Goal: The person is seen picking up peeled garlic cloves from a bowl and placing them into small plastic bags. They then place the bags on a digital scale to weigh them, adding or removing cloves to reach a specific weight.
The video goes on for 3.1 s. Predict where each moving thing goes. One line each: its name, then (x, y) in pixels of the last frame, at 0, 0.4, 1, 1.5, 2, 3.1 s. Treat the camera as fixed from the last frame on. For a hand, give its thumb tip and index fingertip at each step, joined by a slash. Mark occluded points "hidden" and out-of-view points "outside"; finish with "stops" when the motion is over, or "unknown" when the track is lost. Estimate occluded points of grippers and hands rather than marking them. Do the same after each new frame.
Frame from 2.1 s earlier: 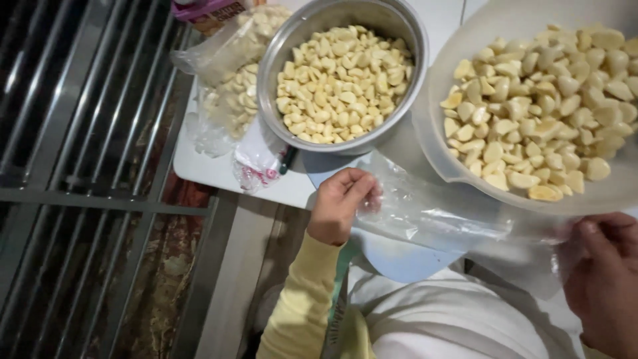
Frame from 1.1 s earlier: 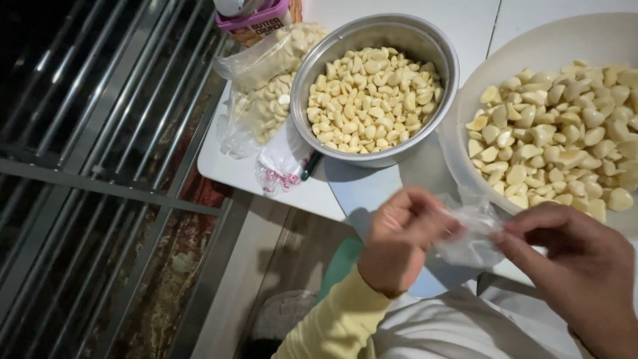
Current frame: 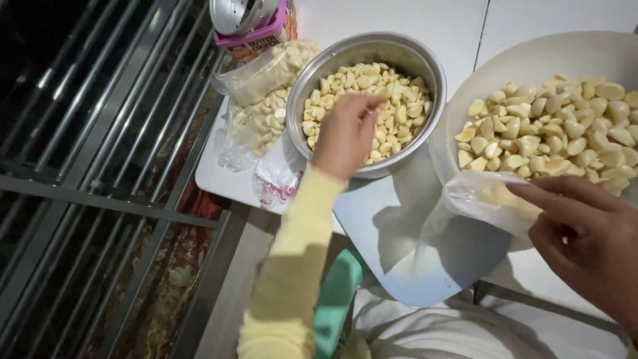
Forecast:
small clear plastic bag: (474, 202) (467, 192) (467, 196) (466, 194) (465, 189) (465, 129)
left hand: (379, 121)/(389, 105) (371, 109)/(384, 102) (358, 104)/(372, 91) (360, 85)/(368, 71) (354, 151)/(375, 140) (293, 121)/(294, 111)
right hand: (539, 215)/(512, 184) (524, 203)/(492, 179) (528, 203)/(497, 180) (526, 202)/(495, 179) (520, 201)/(491, 180) (420, 65)/(429, 71)

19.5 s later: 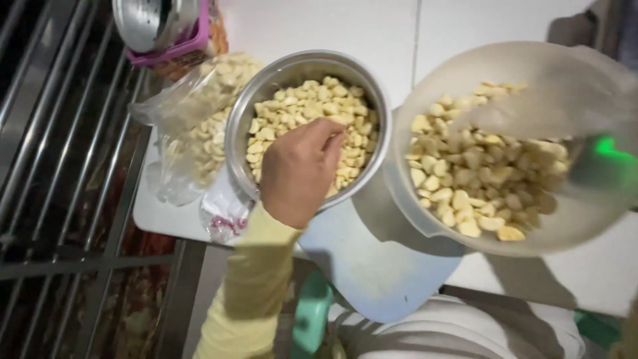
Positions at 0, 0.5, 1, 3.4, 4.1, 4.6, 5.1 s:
small clear plastic bag: hidden (578, 101) (579, 53) hidden (529, 38) (535, 53) (548, 41)
single peeled garlic clove: hidden hidden hidden (380, 156) (599, 101) (596, 102) hidden
left hand: (341, 140)/(343, 135) (520, 106)/(554, 73) (523, 41)/(544, 12) unknown

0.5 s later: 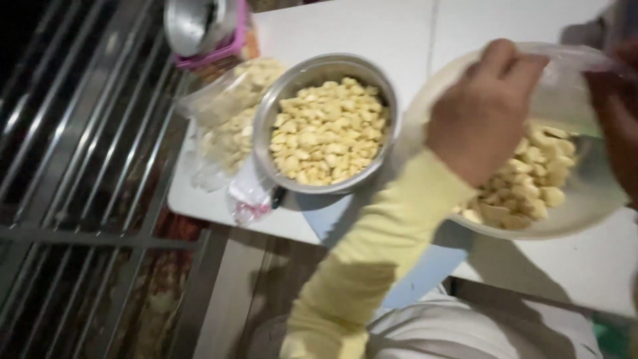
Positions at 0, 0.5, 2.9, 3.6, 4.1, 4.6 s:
small clear plastic bag: (566, 88) (575, 49) hidden (533, 38) (537, 51) (543, 37)
single peeled garlic clove: hidden hidden (383, 132) (593, 91) (589, 91) hidden
left hand: (512, 92)/(542, 61) (525, 40)/(544, 13) unknown
right hand: (602, 72)/(610, 56) (599, 76)/(618, 21) (394, 136)/(371, 119) (590, 113)/(585, 79) (593, 108)/(585, 76) (554, 46)/(563, 32)

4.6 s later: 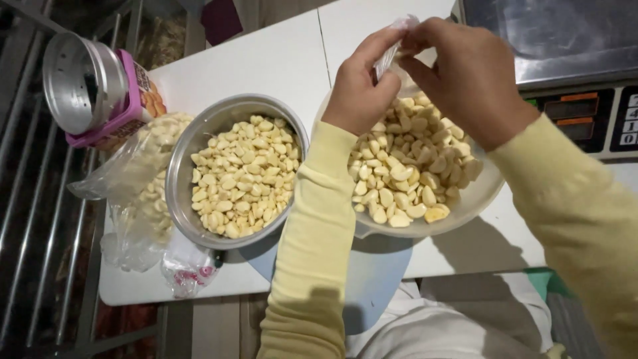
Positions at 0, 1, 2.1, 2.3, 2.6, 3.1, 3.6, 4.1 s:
small clear plastic bag: (395, 52) (384, 61) (391, 56) (390, 51) (403, 67) (388, 53) stops
small handful of peeled garlic cloves: hidden hidden (430, 120) (443, 117) (430, 83) hidden hidden hidden
left hand: (395, 72)/(408, 26) (359, 62)/(351, 22) (365, 65)/(362, 24) (372, 70)/(375, 23) (395, 82)/(412, 34) (374, 70)/(372, 14) (365, 68)/(357, 23) (369, 68)/(364, 24)
right hand: (405, 58)/(408, 45) (426, 133)/(415, 128) (428, 116)/(411, 111) (441, 107)/(416, 103) (439, 83)/(412, 65) (425, 63)/(404, 41) (450, 132)/(446, 123) (422, 124)/(430, 121)

